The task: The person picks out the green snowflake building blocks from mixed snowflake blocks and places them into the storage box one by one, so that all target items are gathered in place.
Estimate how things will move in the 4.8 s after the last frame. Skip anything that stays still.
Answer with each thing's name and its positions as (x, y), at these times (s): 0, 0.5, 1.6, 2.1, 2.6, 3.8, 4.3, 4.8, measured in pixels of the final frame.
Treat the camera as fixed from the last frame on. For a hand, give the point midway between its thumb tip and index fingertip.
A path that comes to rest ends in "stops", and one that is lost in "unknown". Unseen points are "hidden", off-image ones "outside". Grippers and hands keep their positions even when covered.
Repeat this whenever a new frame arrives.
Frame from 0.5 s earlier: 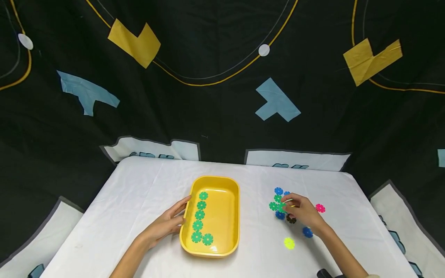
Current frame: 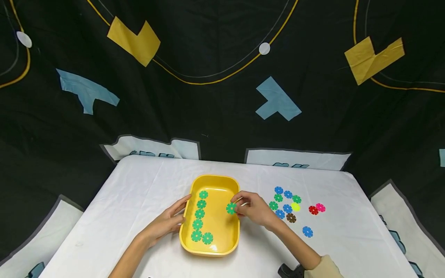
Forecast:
green snowflake block: (232, 208) (213, 221) (210, 226) stops
green snowflake block: (297, 199) (297, 199) (297, 199) (297, 199) (297, 199) (235, 199) (215, 210) (211, 215)
right hand: (229, 205) (209, 218) (227, 205) (283, 192) (292, 198) (231, 197) (212, 208) (209, 212)

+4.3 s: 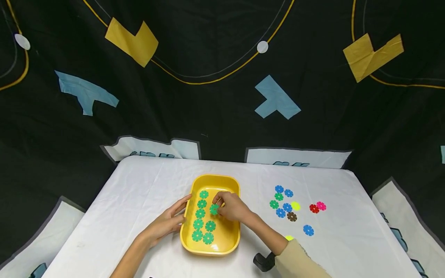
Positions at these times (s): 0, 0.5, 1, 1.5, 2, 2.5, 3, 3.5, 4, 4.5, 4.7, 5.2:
green snowflake block: (274, 204) (274, 204) (274, 204) (274, 204) (274, 204) (273, 203) (254, 191) (224, 196) (215, 202) (213, 204) stops
right hand: (212, 208) (210, 211) (210, 205) (254, 193) (268, 202) (268, 203) (249, 189) (222, 194) (212, 199) (210, 200) (209, 199) (240, 185)

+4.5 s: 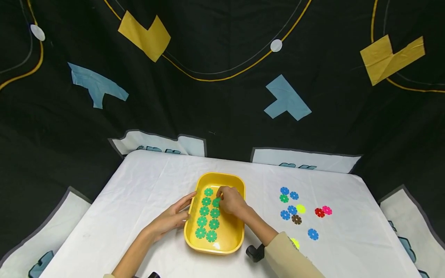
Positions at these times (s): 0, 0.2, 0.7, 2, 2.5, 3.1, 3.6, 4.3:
green snowflake block: (284, 198) (284, 198) hidden (285, 198) (271, 193) (243, 186) (227, 188) (220, 192)
right hand: (215, 198) (214, 197) (245, 184) (279, 198) (266, 190) (239, 184) (225, 186) (218, 189)

